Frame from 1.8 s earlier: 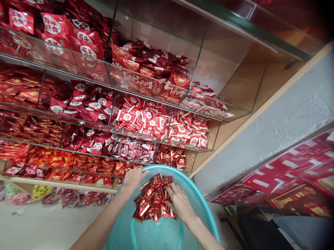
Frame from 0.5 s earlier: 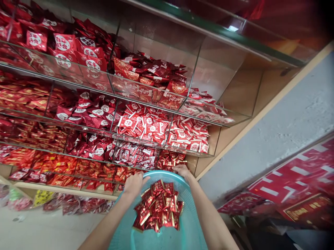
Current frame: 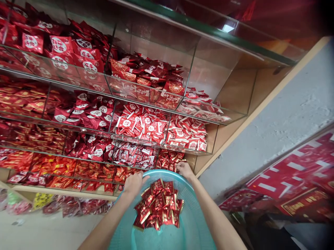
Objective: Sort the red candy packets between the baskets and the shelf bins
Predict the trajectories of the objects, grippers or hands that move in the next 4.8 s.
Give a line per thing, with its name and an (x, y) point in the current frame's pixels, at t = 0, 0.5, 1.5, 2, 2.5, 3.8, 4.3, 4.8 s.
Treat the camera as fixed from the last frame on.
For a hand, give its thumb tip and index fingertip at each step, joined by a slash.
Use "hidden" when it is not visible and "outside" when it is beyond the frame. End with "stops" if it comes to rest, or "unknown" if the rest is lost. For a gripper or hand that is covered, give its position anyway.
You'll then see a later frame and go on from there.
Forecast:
red and gold candy packet: (176, 167) (173, 185) (171, 190) (171, 190) (171, 190) hidden hidden hidden
red and gold candy packet: hidden hidden hidden hidden (172, 166) (168, 190) (167, 190) hidden
right hand: (175, 165)/(177, 168) (179, 180)/(182, 184) (181, 169)/(183, 176) (169, 170)/(170, 165) (170, 166)/(172, 168) (165, 191)/(172, 196) (166, 191)/(166, 189) (182, 166)/(184, 162)

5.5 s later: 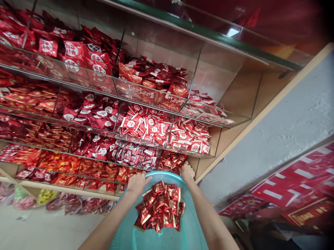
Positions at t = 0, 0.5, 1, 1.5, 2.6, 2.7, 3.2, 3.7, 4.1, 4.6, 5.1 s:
red and gold candy packet: hidden (183, 171) (171, 184) (166, 180) hidden hidden hidden hidden hidden hidden hidden
red and gold candy packet: hidden hidden hidden hidden hidden hidden hidden hidden hidden (177, 170) (171, 177)
right hand: (180, 168)/(185, 164) (185, 167)/(179, 169) (172, 179)/(171, 178) (162, 182)/(165, 173) (161, 177)/(162, 175) (172, 169)/(172, 168) (178, 173)/(181, 167) (179, 174)/(180, 168) (178, 165)/(181, 166) (179, 168)/(178, 167) (172, 179)/(172, 175)

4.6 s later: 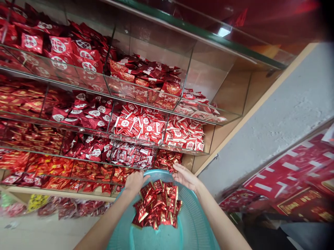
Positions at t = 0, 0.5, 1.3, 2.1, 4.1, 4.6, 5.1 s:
teal plastic basket: (159, 226) (158, 227) (158, 227) (158, 225) (158, 212) stops
red and gold candy packet: (173, 169) (167, 175) (167, 179) hidden hidden hidden hidden
right hand: (174, 166)/(174, 165) (168, 178)/(168, 173) (166, 178)/(170, 174) (176, 159)/(178, 153) (157, 155)/(158, 152) (166, 150)/(166, 148) (161, 154)/(163, 149)

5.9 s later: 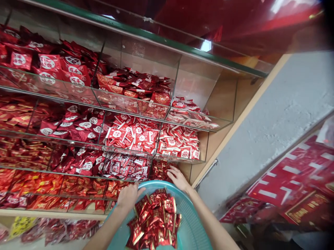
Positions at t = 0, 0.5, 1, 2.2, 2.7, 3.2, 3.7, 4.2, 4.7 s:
teal plastic basket: (156, 236) (156, 241) (156, 246) outside (156, 247) (155, 245) (156, 248) outside outside
red and gold candy packet: hidden (171, 179) (177, 174) (160, 200) (161, 198) hidden hidden hidden hidden
red and gold candy packet: hidden hidden hidden hidden hidden hidden (172, 174) (154, 196) (154, 196)
right hand: (169, 174)/(167, 171) (171, 180)/(170, 180) (180, 172)/(179, 175) (162, 207)/(160, 205) (165, 202)/(164, 204) (163, 173)/(167, 173) (177, 172)/(177, 177) (158, 190)/(160, 196) (158, 188)/(160, 195)

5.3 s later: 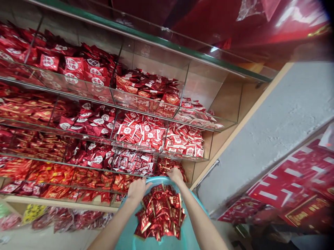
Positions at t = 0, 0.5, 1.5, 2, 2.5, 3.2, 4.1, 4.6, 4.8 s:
teal plastic basket: (161, 233) (162, 236) (162, 236) (162, 235) (163, 236) (163, 236) (163, 236) (163, 239) (163, 239)
red and gold candy packet: hidden (170, 173) (175, 185) (181, 190) (177, 190) hidden hidden hidden hidden
red and gold candy packet: hidden hidden hidden hidden hidden (175, 170) (181, 176) (186, 210) (183, 212)
right hand: (167, 171)/(168, 175) (178, 172)/(177, 176) (184, 183)/(183, 185) (187, 184)/(187, 187) (182, 186)/(182, 189) (176, 172)/(176, 172) (188, 176)/(187, 176) (194, 207)/(193, 209) (191, 211)/(191, 212)

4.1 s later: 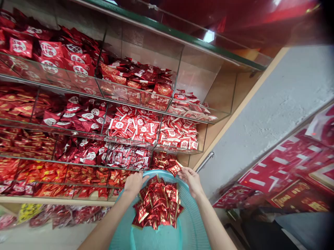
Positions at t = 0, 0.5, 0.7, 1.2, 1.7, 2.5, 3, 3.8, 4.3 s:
red and gold candy packet: (175, 169) (181, 200) (178, 203) (174, 206) hidden hidden hidden hidden hidden
right hand: (183, 168)/(182, 169) (188, 198)/(187, 199) (186, 201)/(186, 202) (177, 202)/(179, 204) (182, 187)/(184, 195) (174, 207)/(174, 213) (171, 212)/(171, 217) unknown

